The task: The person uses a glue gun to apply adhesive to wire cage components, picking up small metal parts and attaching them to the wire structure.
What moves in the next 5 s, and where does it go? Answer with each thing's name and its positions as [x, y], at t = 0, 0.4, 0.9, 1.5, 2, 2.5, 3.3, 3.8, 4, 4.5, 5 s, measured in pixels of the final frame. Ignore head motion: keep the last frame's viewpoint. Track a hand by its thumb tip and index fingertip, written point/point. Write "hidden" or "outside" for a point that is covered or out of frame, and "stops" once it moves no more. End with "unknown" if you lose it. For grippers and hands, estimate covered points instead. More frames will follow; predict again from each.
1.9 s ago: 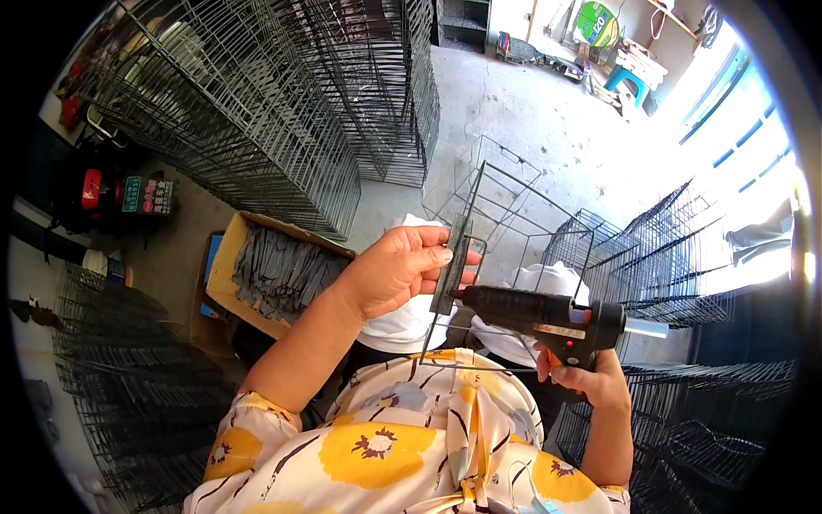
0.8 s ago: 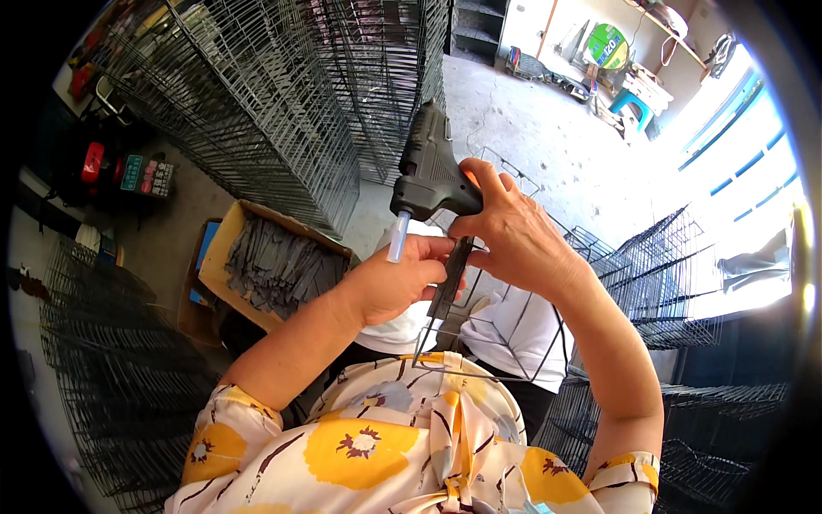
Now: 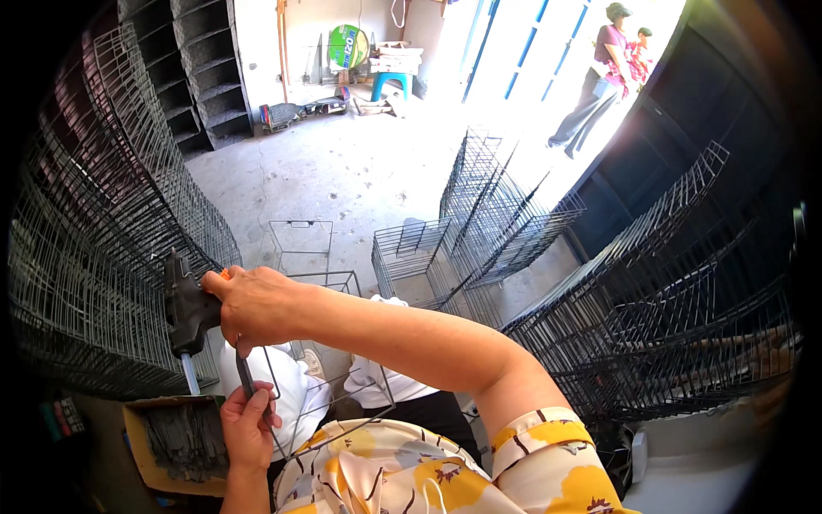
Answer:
black hot glue gun: [187, 306] [187, 303] [188, 297] [201, 274] [334, 306] [336, 373] [344, 382] [332, 353] [331, 360] [349, 394] [350, 394]
box-shaped wire frame: [321, 360] [322, 361] [316, 363] [298, 361] [290, 354] [289, 353] [288, 355] [290, 350] [290, 348] [283, 351] [282, 353]
left hand: [263, 392]/[264, 381] [244, 375]/[254, 360] [245, 362]/[252, 392] [271, 398]/[279, 385] [193, 373]/[255, 328] [202, 410]/[245, 353] [196, 408]/[244, 349] [204, 405]/[243, 351] [205, 404]/[245, 350] [197, 407]/[244, 347] [192, 406]/[241, 348]
right hand: [250, 352]/[243, 345] [252, 353]/[246, 345] [246, 353]/[246, 337] [240, 349]/[224, 334] [367, 373]/[334, 337] [357, 420]/[335, 394] [364, 430]/[347, 408] [352, 412]/[329, 377] [350, 409]/[333, 367] [372, 439]/[351, 414] [380, 439]/[350, 408]

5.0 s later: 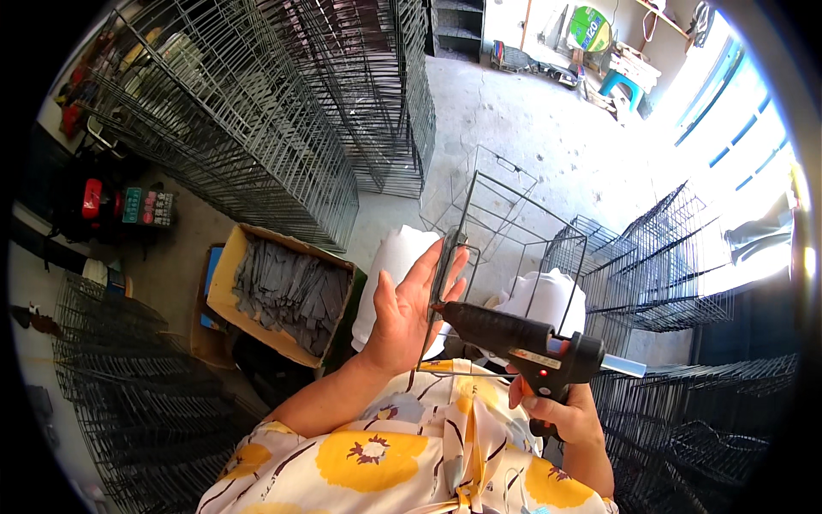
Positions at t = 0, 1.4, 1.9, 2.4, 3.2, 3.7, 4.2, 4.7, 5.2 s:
black hot glue gun: [533, 347] [437, 162] [438, 172] [594, 212] [581, 310] [586, 309] stops
flat gray strip: [446, 275] [448, 257] [447, 262] [439, 269] [442, 268] [444, 268] [439, 275] [440, 271] [444, 270]
left hand: [372, 268]/[448, 242] [438, 291]/[446, 296] [445, 290]/[429, 301] [438, 277]/[449, 276] [433, 221]/[468, 249] [440, 236]/[456, 248] [434, 262]/[448, 264] [423, 234]/[417, 262] [465, 225]/[465, 252]
right hand: [528, 403]/[523, 359] [469, 235]/[463, 225] [468, 252]/[458, 238] [563, 320]/[609, 260] [554, 376]/[555, 325] [565, 378]/[561, 328] [562, 375]/[560, 328] [559, 375]/[561, 326] [556, 370]/[560, 322]

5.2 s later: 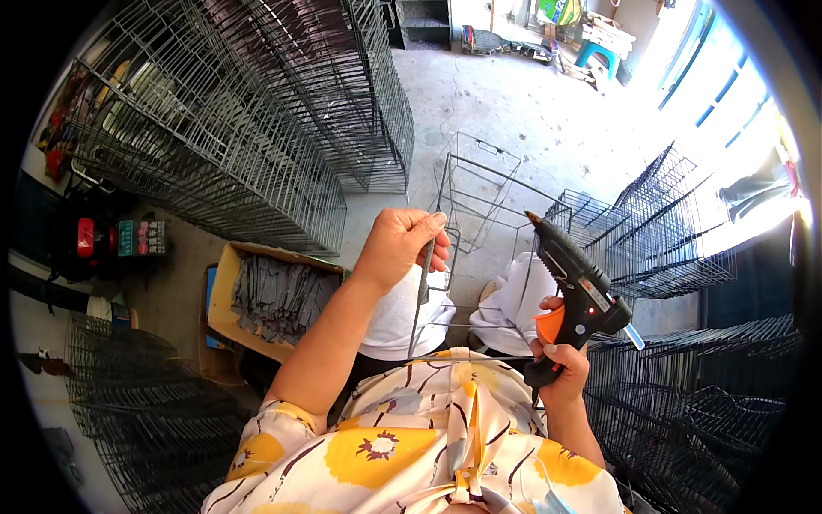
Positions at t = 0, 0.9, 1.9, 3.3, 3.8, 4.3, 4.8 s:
black hot glue gun: [581, 283] [579, 278] [665, 288] [589, 253] [580, 253] [571, 252] [572, 264]
box-shaped wire frame: [488, 257] [479, 263] [518, 211] [502, 250] [492, 248] stops
flat gray strip: [428, 262] [420, 261] [538, 276] hidden hidden hidden hidden
flat gray strip: hidden hidden hidden hidden hidden [362, 278] [430, 259]
left hand: [442, 215]/[446, 242] [418, 282]/[426, 287] [488, 253]/[473, 236] [331, 297]/[320, 300] [324, 294]/[317, 298] [358, 268]/[366, 265] [426, 243]/[441, 235]
right hand: [554, 351]/[555, 302] [552, 343]/[551, 293] [630, 352]/[638, 297] [579, 328]/[568, 280] [573, 329]/[562, 282] [568, 329]/[552, 281] [561, 336]/[548, 287]

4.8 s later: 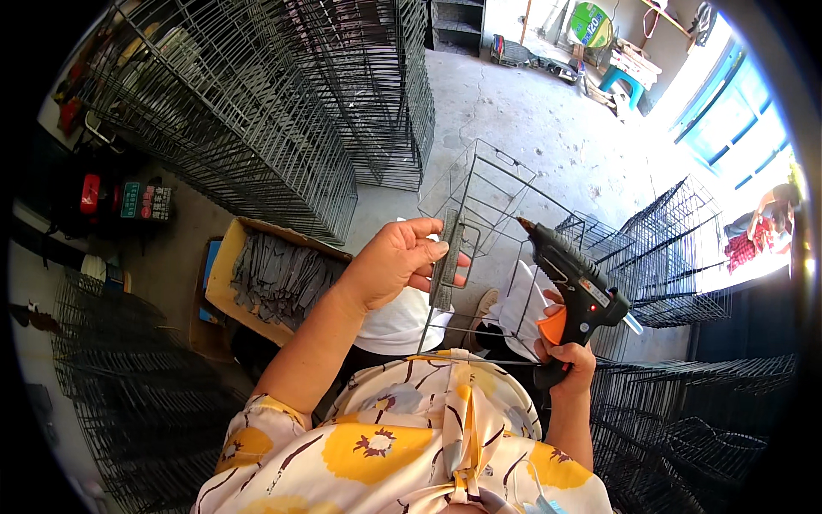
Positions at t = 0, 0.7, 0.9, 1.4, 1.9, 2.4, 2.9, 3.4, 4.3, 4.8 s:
black hot glue gun: [578, 283] [567, 278] [557, 269] [548, 275] [547, 313] [554, 260] [554, 269] [568, 266] [426, 155] [425, 158]
left hand: [444, 245]/[459, 239] [444, 233]/[459, 232] [443, 231]/[461, 232] [443, 231]/[462, 229] [443, 234]/[461, 229] [444, 234]/[463, 235] [445, 235]/[464, 237] [446, 237]/[467, 235] [453, 257]/[470, 246] [459, 268]/[462, 260]
right hand: [560, 350]/[553, 302] [556, 341]/[565, 278] [549, 327]/[551, 271] [545, 330]/[543, 287] [548, 365]/[543, 321] [549, 322]/[546, 274] [554, 330]/[547, 280] [582, 322]/[555, 284] [473, 233]/[460, 211] [470, 229]/[465, 215]

